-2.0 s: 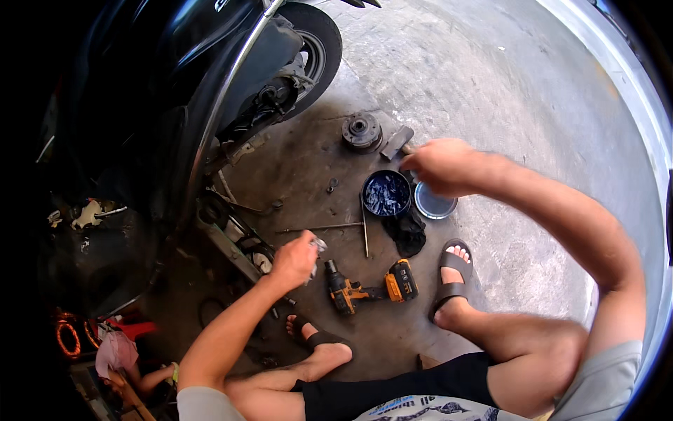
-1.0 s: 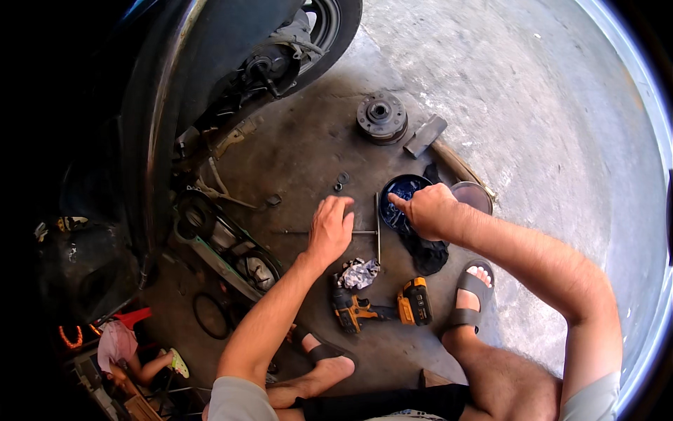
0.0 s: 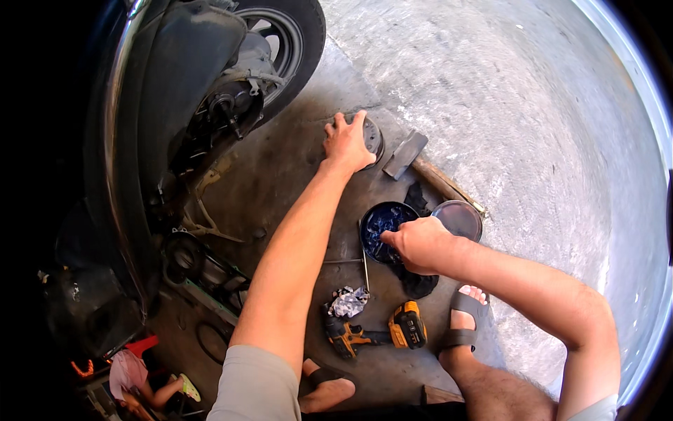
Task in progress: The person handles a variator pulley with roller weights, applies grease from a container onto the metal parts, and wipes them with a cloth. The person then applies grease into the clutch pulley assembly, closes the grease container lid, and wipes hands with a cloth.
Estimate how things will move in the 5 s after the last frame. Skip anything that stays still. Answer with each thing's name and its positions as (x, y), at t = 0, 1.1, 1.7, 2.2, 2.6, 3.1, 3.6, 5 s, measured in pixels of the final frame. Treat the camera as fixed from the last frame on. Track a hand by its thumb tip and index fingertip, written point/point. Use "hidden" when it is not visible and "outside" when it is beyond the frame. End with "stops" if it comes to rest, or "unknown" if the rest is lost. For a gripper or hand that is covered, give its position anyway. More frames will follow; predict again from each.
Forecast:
metal clutch pulley assembly: (362, 140) (341, 290) (341, 290) (343, 292) (343, 292) (337, 288) (335, 285) (352, 291)
left hand: (369, 159)/(358, 112) (306, 314)/(331, 251) (314, 314)/(329, 246) (314, 308)/(334, 251) (308, 298)/(336, 264) (303, 294)/(332, 263) (296, 287)/(328, 266) (313, 281)/(349, 271)
right hand: (408, 251)/(390, 237) (391, 309)/(365, 293) (385, 313)/(362, 293) (383, 324)/(359, 293) (398, 304)/(361, 291) (438, 250)/(418, 232) (422, 241)/(412, 223) (398, 302)/(367, 293)

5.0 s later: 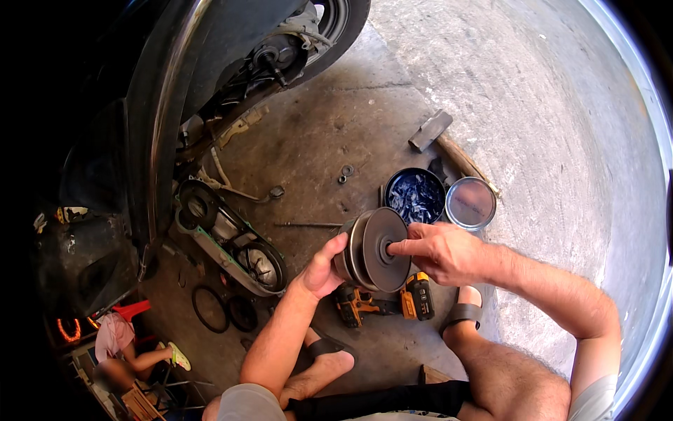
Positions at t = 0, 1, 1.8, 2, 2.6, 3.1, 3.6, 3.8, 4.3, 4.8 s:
metal clutch pulley assembly: (373, 249) (375, 243) (378, 244) (380, 244) (384, 250) (381, 247) (382, 248) (382, 248) (355, 174) (357, 129)
left hand: (340, 232)/(371, 230) (345, 250)/(365, 217) (337, 234)/(371, 228) (339, 234)/(373, 229) (347, 239)/(377, 234) (357, 247)/(374, 222) (359, 251)/(371, 216) (361, 248)/(374, 219) (356, 181)/(330, 144) (364, 143)/(355, 101)
right hand: (420, 262)/(391, 250) (421, 262)/(397, 248) (425, 264)/(393, 239) (425, 264)/(394, 241) (425, 269)/(401, 249) (424, 266)/(400, 249) (426, 270)/(404, 246) (427, 268)/(403, 248) (463, 239)/(449, 214) (503, 228)/(500, 201)

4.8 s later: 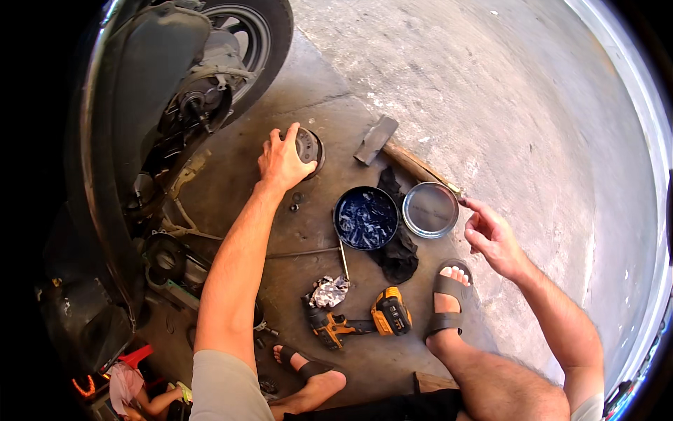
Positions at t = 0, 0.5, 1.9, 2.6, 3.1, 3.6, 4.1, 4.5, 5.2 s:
round tin of blue grease: (367, 218) (367, 218) (367, 218) (367, 218) (370, 214) (219, 350) (252, 408) (238, 394) (230, 394)
round grease tin lid: (430, 209) (429, 207) (367, 213) (367, 212) (368, 210) (215, 346) (250, 406) (237, 393) (230, 394)
left hand: (311, 164)/(294, 123) (330, 171)/(326, 144) (377, 256)/(378, 238) (402, 218)/(394, 180) (381, 238)/(372, 182) (240, 365)/(197, 329) (257, 403)/(233, 407) (244, 388)/(224, 394) (236, 380)/(218, 377)
right hand: (468, 232)/(462, 203) (455, 212)/(466, 180) (439, 217)/(442, 184) (438, 221)/(440, 189) (436, 236)/(432, 207) (436, 245)/(423, 219) (429, 266)/(398, 236) (414, 285)/(382, 259) (349, 283)/(332, 256)

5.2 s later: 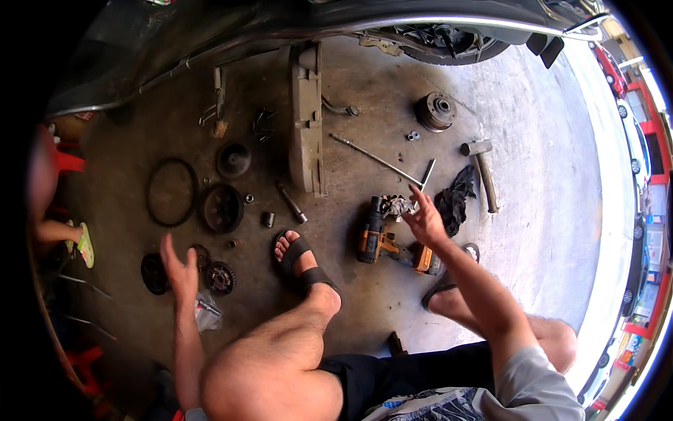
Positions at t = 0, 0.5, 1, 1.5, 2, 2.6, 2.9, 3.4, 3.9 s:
leopard-print cloth: (396, 207) (411, 199) (438, 208) (441, 220) (438, 201) (396, 220) (377, 191) (491, 180) (453, 189)
left hand: (188, 251)/(168, 234) (373, 175)/(369, 149) (403, 192)/(407, 178) (417, 187)/(425, 183) (418, 178)/(436, 172) (369, 179)/(370, 177) (366, 158)/(372, 154) (482, 165)/(486, 164) (444, 189)/(452, 192)
right hand: (407, 214)/(415, 185) (426, 197)/(435, 179) (466, 205)/(478, 182) (462, 208)/(479, 185) (439, 225)/(446, 199) (401, 261)/(390, 253) (447, 228)/(438, 217) (488, 194)/(496, 178) (466, 208)/(463, 193)

